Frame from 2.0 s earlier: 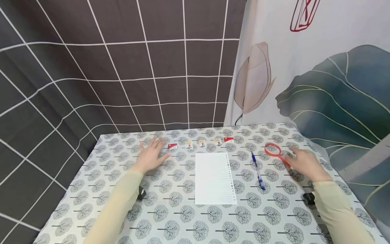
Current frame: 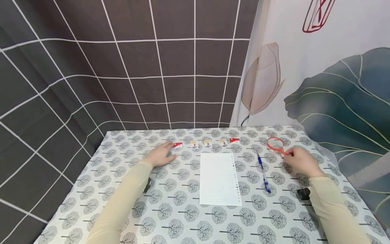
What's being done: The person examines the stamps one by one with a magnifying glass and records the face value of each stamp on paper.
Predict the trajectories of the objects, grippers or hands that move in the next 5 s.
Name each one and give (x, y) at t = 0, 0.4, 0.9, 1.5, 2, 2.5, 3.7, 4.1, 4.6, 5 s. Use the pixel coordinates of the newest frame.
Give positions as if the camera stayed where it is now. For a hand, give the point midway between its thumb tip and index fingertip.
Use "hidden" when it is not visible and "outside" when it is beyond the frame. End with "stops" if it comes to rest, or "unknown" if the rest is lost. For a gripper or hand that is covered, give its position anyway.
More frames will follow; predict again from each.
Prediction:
red magnifying glass: (275, 145) (258, 136) (229, 131) (207, 127) (190, 132) (182, 140) (178, 149) stops

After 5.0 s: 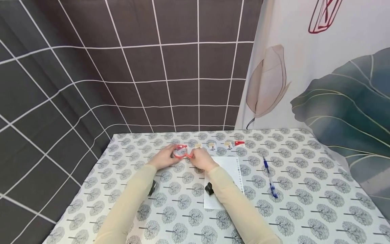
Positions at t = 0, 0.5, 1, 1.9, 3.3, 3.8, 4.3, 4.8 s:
red magnifying glass: (182, 152) (184, 149) (195, 142) (236, 134) (276, 149) (276, 154) stops
right hand: (192, 160) (195, 157) (206, 150) (248, 145) (289, 162) (289, 166) (288, 166) (285, 161)

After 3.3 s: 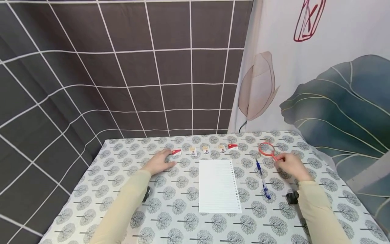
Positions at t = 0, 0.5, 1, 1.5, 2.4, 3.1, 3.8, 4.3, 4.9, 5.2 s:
blue ballpoint pen: (263, 179) (263, 179) (263, 179) (263, 179) (263, 179) (263, 179) (259, 178) (247, 168) (244, 160) (239, 151)
right hand: (281, 163) (280, 167) (280, 167) (277, 162) (263, 168) (263, 168) (262, 167) (262, 168) (259, 166) (253, 161)

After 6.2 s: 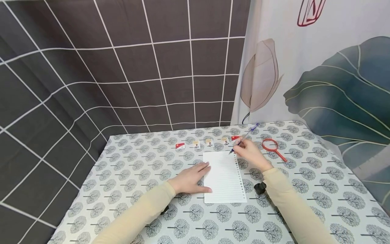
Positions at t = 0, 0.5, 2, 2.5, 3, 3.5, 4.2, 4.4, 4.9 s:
blue ballpoint pen: (244, 138) (237, 145) (223, 146) (219, 146) stops
right hand: (238, 148) (227, 148) (214, 151) (211, 152) stops

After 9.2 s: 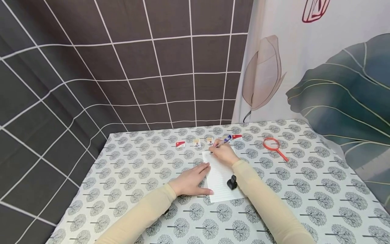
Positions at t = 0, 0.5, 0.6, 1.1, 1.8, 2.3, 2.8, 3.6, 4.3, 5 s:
blue ballpoint pen: (222, 143) (222, 143) (222, 143) (221, 144) (232, 140) (240, 139) (248, 143) (257, 153) (256, 167) (255, 173)
right hand: (214, 150) (214, 150) (214, 150) (214, 151) (224, 144) (233, 140) (240, 144) (248, 150) (254, 157) (255, 160)

